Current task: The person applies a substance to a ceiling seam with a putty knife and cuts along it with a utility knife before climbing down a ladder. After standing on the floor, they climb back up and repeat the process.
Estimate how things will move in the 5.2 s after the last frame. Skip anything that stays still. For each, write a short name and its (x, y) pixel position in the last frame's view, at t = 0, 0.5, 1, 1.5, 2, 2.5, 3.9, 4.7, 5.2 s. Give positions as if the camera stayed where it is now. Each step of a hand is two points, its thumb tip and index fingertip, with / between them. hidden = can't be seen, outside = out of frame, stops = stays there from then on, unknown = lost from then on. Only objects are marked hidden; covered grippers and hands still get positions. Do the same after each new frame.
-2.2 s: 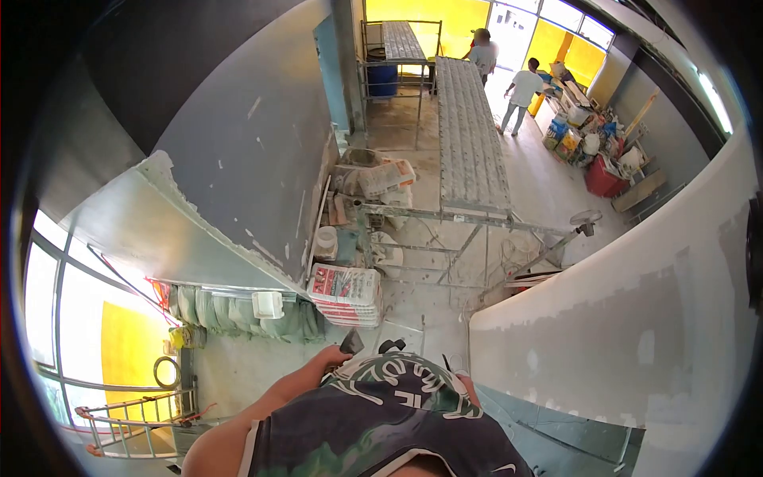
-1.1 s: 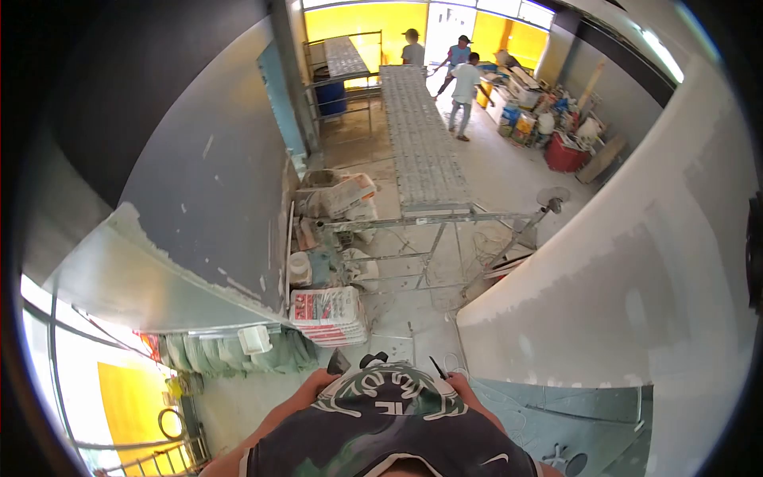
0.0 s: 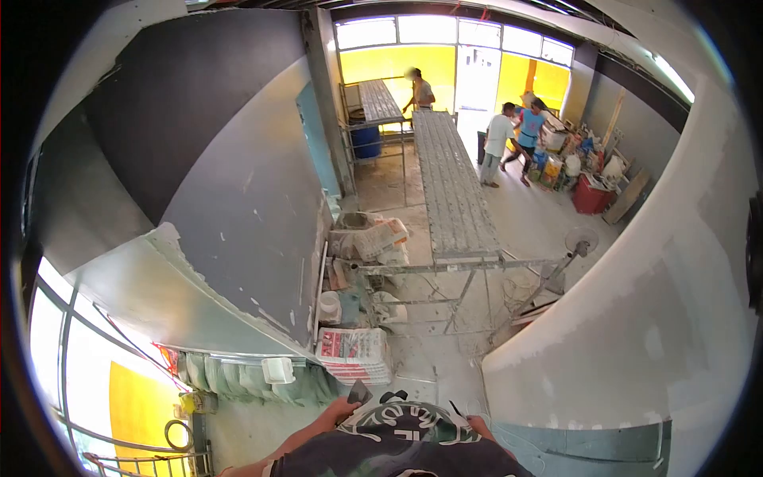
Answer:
wide metal putty knife: (358, 395) (218, 258) hidden hidden hidden hidden hidden hidden hidden
silver utility knife: (458, 411) (455, 393) (459, 366) (465, 292) (502, 154) hidden hidden hidden hidden
left hand: (360, 400)/(355, 402) (209, 252)/(224, 263) unknown
right hand: (458, 422)/(462, 418) (458, 403)/(461, 400) (460, 312)/(460, 310) (480, 304)/(472, 286) (521, 182)/(510, 131) unknown

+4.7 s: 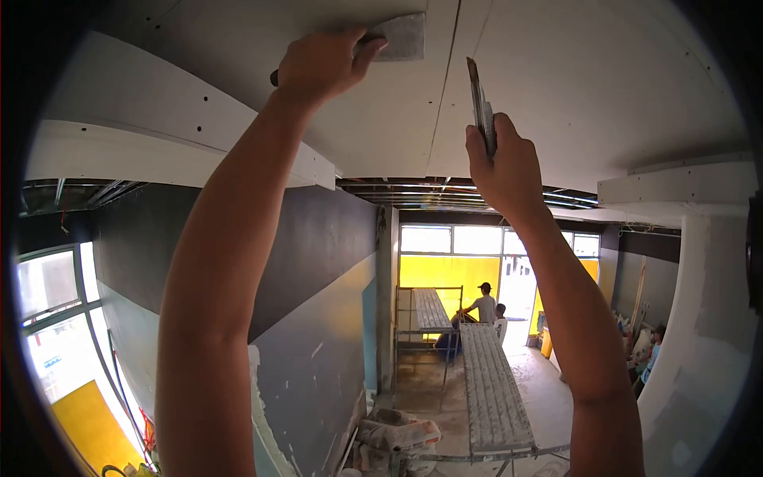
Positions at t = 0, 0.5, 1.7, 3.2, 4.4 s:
wide metal putty knife: (381, 41) (382, 42) (280, 81) (385, 62) hidden
silver utility knife: (482, 111) (442, 70) (436, 77) (438, 72) outside
left hand: (383, 43)/(350, 45) (384, 43)/(353, 42) (387, 44)/(355, 45) (387, 41)/(358, 42) outside
right hand: (471, 132)/(488, 140) (432, 94)/(454, 101) (432, 98)/(449, 94) (428, 92)/(450, 92) outside

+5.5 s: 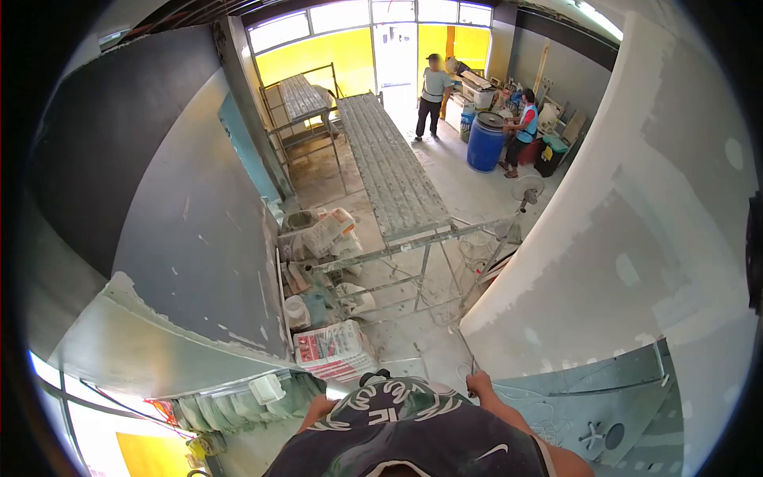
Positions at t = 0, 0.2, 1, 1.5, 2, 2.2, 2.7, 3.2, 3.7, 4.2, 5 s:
silver utility knife: (472, 367) (473, 376) (461, 363) stops
right hand: (468, 371)/(473, 373) (471, 380)/(476, 382) (457, 369)/(462, 372) stops

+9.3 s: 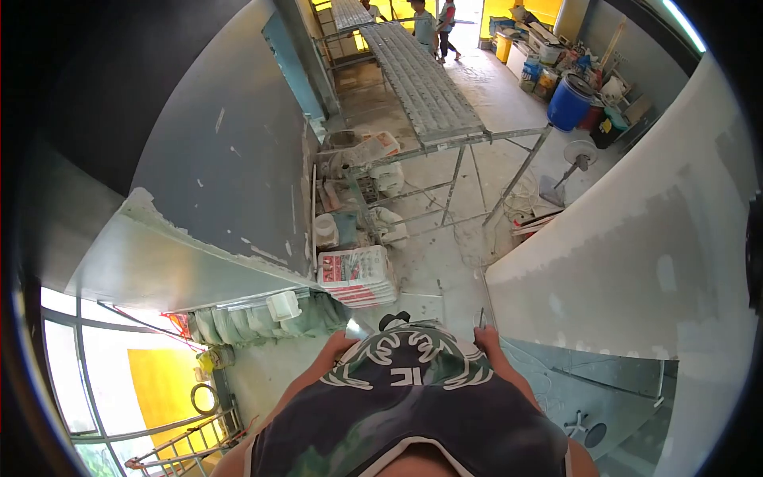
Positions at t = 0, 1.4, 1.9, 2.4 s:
wide metal putty knife: (355, 328) (353, 326) (294, 277) (176, 146)

